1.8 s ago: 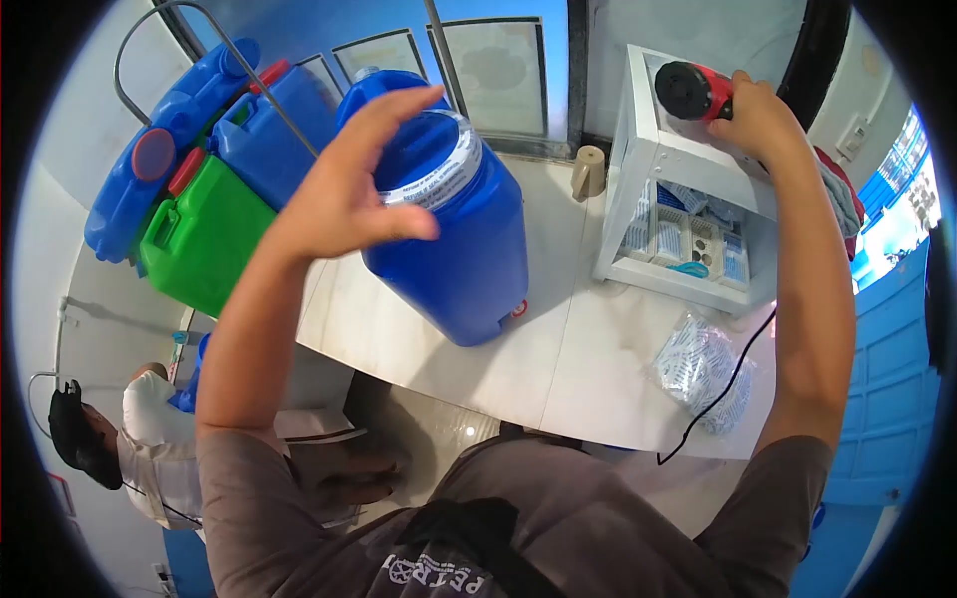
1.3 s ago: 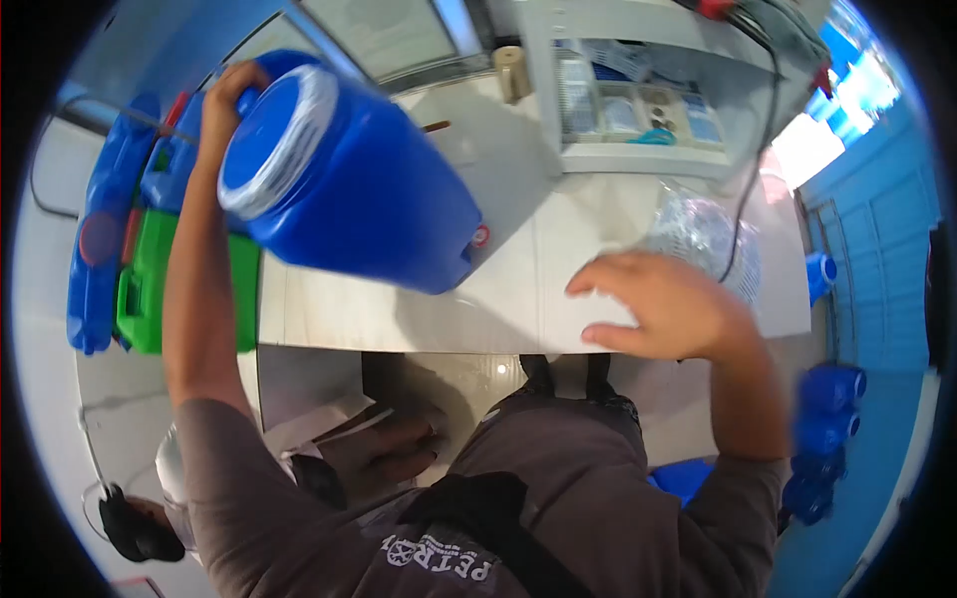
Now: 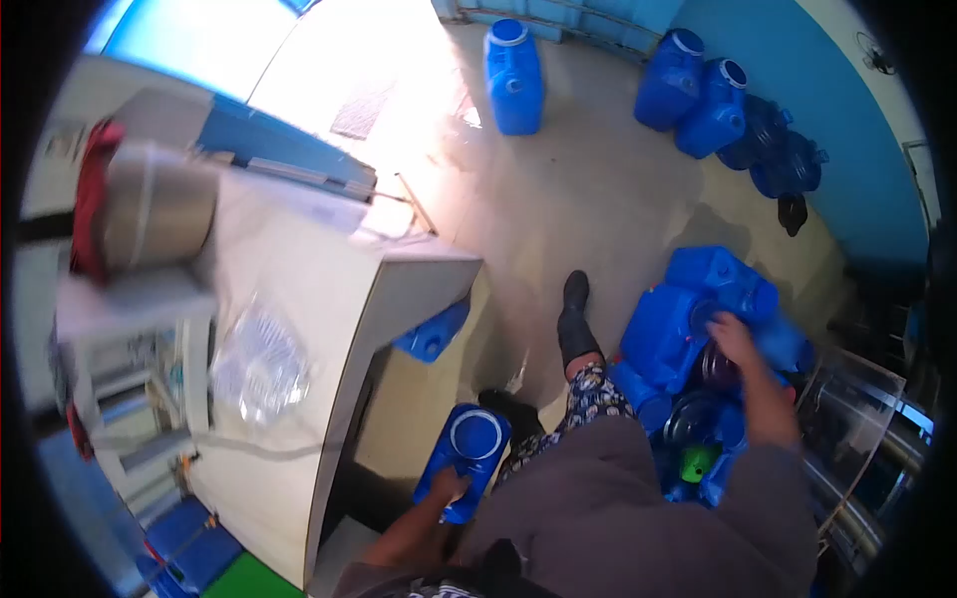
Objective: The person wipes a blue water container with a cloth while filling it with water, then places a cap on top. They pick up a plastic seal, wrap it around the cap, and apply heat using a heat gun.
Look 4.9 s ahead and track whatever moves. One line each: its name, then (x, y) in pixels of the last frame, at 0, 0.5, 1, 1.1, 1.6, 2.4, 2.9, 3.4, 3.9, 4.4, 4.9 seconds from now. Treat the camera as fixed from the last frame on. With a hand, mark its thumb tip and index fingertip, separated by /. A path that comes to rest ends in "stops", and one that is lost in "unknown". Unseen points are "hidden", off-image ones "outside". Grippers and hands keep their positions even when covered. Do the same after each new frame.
blue water container with white-sealed lid: (464, 460) (527, 259) (580, 75) stops
blue water container with worn white logo: hidden hidden hidden hidden (759, 449) (759, 449) (758, 451) (807, 482) (825, 393) (590, 586) outside
large round blue cap: hidden hidden hidden hidden hidden (749, 425) (749, 425) (848, 501) (858, 429) hidden hidden
left hand: (471, 473)/(454, 462) (541, 258)/(532, 258) (577, 205)/(565, 201) (549, 250)/(538, 249) (543, 359)/(537, 353) (719, 410)/(723, 396) (689, 258)/(691, 246) (734, 292)/(734, 273) (752, 392)/(757, 352) outside unknown
right hand: (709, 321)/(713, 313) (745, 419)/(745, 422) (682, 352)/(678, 354) (664, 340)/(661, 335) (610, 488)/(611, 490) (622, 478)/(615, 479) (738, 459)/(737, 458) (827, 525)/(824, 532) (858, 500)/(873, 491) unknown

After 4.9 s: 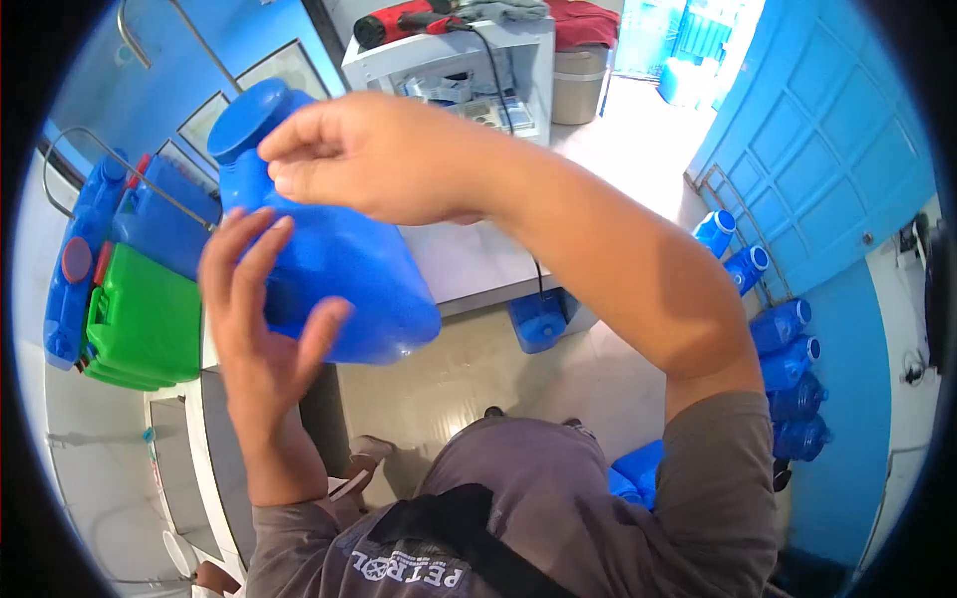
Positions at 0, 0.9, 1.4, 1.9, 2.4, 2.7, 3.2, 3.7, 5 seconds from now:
red and black heat gun: (401, 21) (401, 21) (401, 21) (401, 21) (401, 21) (401, 21) (401, 21) (401, 21) outside
blue water container with worn white logo: (321, 247) (297, 175) (293, 176) stops
large round blue cap: (248, 120) (236, 99) stops
small printed plastic seal: hidden hidden hidden hidden (448, 162) (436, 156) (427, 177) (408, 171) (252, 136)
left hand: (338, 292)/(284, 218) (250, 147)/(226, 143) (259, 146)/(219, 132) (250, 146)/(209, 132) (448, 158)/(460, 155) (454, 161)/(451, 163) (427, 181)/(423, 170) (403, 181)/(398, 174) (263, 148)/(238, 132)
right hand: (287, 183)/(283, 157) (551, 152)/(551, 149) (497, 107)/(501, 111) (507, 94)/(509, 96) (460, 171)/(454, 163) (457, 172)/(455, 158) (436, 172)/(443, 173) (417, 167)/(417, 169) (501, 2)/outside

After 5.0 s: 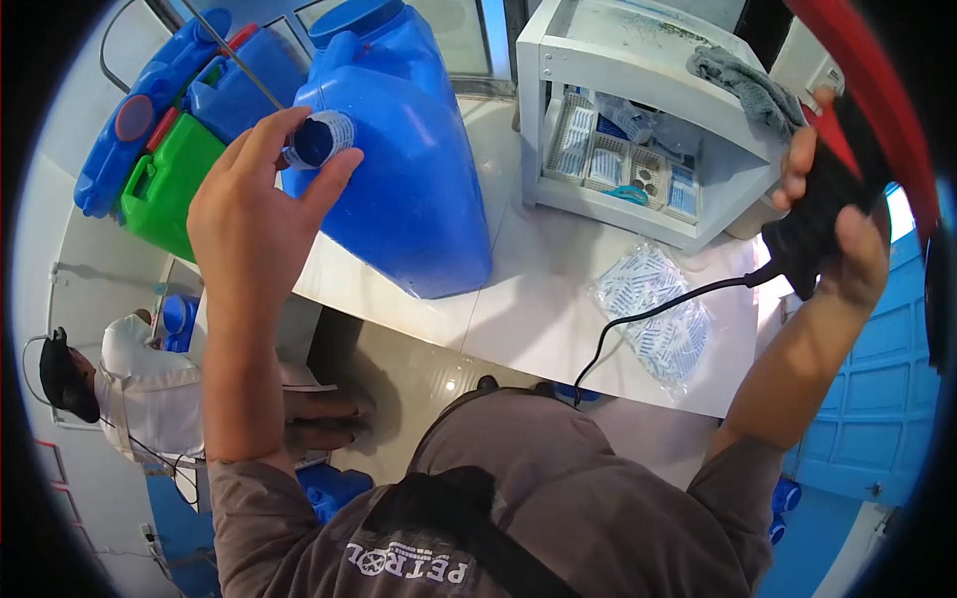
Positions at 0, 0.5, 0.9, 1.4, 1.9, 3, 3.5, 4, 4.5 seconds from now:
red and black heat gun: (860, 90) (637, 260) (632, 228) (582, 222) outside (614, 9) stops
blue water container with worn white logo: (392, 157) (392, 157) (392, 157) (392, 157) (392, 157) (375, 130) (332, 180) (289, 176) (308, 180)
large round blue cap: (356, 16) (356, 16) (356, 16) (356, 16) (356, 16) (348, 10) (283, 104) (314, 166) (465, 193)
small printed plastic seal: (318, 138) (317, 133) (285, 134) (285, 134) (285, 134) (304, 129) (333, 160) (363, 192) (392, 223)
left hand: (340, 152)/(304, 110) (308, 160)/(315, 56) (250, 167)/(276, 65) (233, 155)/(235, 94) (281, 151)/(293, 88) (348, 31)/(340, 50) (243, 95)/(265, 60) (213, 91)/(236, 89) (448, 235)/(442, 201)
right hand: (849, 215)/(801, 86) (647, 338)/(645, 307) (613, 334)/(610, 324) (610, 329)/(576, 284) (720, 34)/(684, 25) (433, 228)/(449, 197) (494, 255)/(505, 240) (370, 278)/(396, 203) (462, 205)/(480, 188)

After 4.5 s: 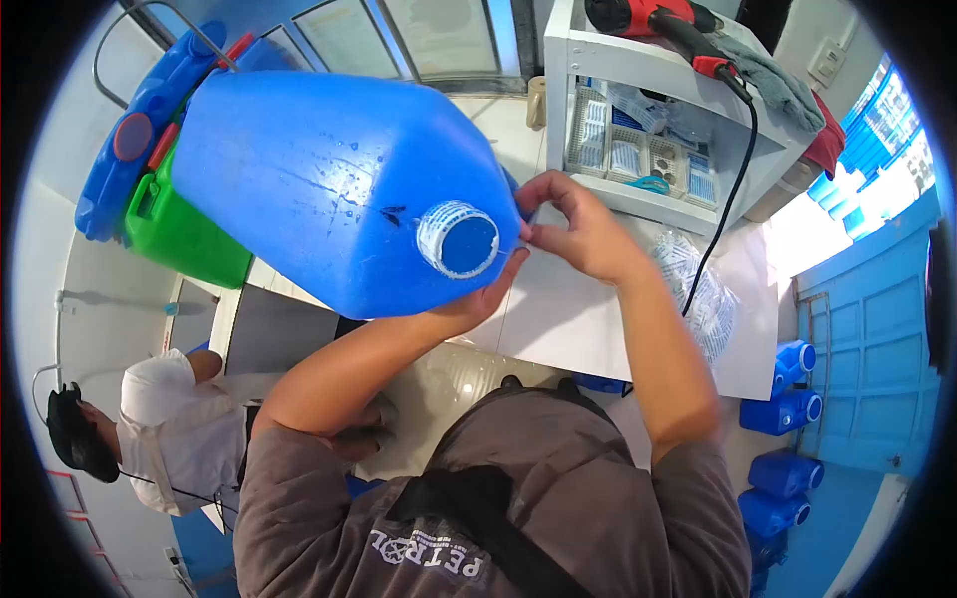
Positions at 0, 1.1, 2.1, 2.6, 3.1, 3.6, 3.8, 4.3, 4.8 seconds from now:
blue water container with worn white logo: (344, 194) (323, 108) (373, 141) (366, 146) (370, 149) (371, 161) stops
large round blue cap: (513, 202) (575, 237) (448, 89) (521, 256) stops
small printed plastic seal: (456, 239) (309, 49) hidden hidden hidden hidden hidden hidden hidden
left hand: (517, 250)/(518, 216) (388, 121)/(376, 93) (390, 237)/(342, 185) (389, 231)/(347, 179) (405, 256)/(361, 230) (507, 264)/(510, 274) (540, 260)/(541, 265) (571, 226)/(571, 223) (557, 237)/(557, 228)
right hand: (522, 217)/(532, 198) (576, 233)/(579, 205) (449, 102)/(457, 78) (459, 220)/(473, 158) (496, 210)/(494, 172) (624, 158)/(631, 149) (625, 140)/(635, 132) (600, 229)/(592, 223) (583, 237)/(575, 239)

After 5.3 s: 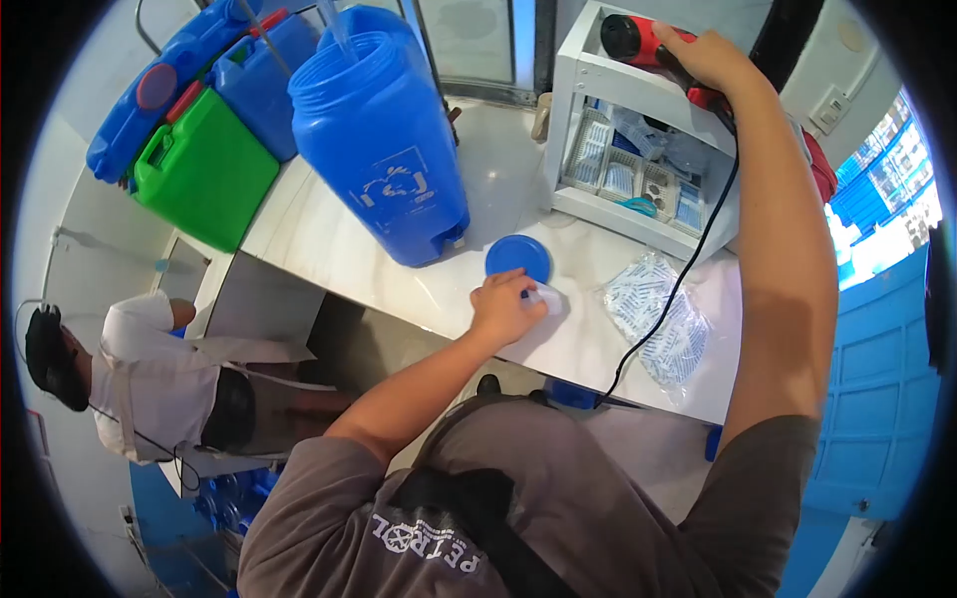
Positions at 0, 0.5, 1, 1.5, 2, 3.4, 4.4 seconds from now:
red and black heat gun: (655, 43) (709, 48) (731, 198) (720, 295) (685, 304) (559, 276) (769, 103)
small printed plastic seal: (538, 300) (441, 254) (461, 239) stops
left hand: (539, 301)/(528, 283) (439, 254)/(430, 260) (461, 242)/(451, 243) (463, 253)/(454, 243) (479, 275)/(458, 245) (476, 256)/(445, 230) (430, 275)/(414, 243)
right hand: (664, 39)/(693, 42) (690, 24)/(679, 36) (732, 315)/(715, 234) (726, 373)/(715, 340) (697, 386)/(677, 356) (568, 327)/(561, 310) (757, 158)/(740, 113)

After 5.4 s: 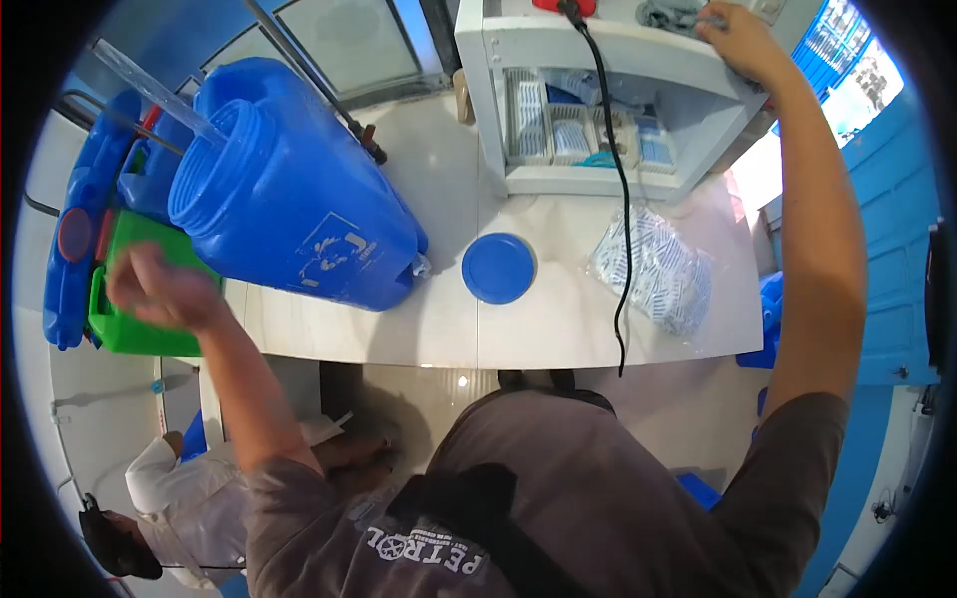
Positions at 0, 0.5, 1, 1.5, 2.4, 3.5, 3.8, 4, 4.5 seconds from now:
large round blue cap: (498, 268) (503, 266) (488, 268) (483, 227) (660, 306) (544, 263) (544, 263) hidden hidden
gray cloth: (676, 16) (696, 247) (565, 259) (561, 275) (725, 204) (610, 311) (348, 186) (259, 110) (258, 74)
left hand: (142, 248)/(132, 249) (511, 296)/(468, 242) (455, 254)/(492, 216) (446, 247)/(450, 202) (538, 379)/(557, 172) (311, 315)/(270, 316) (138, 118)/(139, 106) (215, 100)/(212, 68) (207, 97)/(219, 94)
right hand: (692, 30)/(704, 19) (727, 255)/(759, 250) (544, 263)/(548, 211) (522, 329)/(518, 266) (669, 165)/(638, 132) (642, 286)/(586, 254) (367, 215)/(382, 121) (274, 111)/(273, 75) (284, 63)/(283, 58)

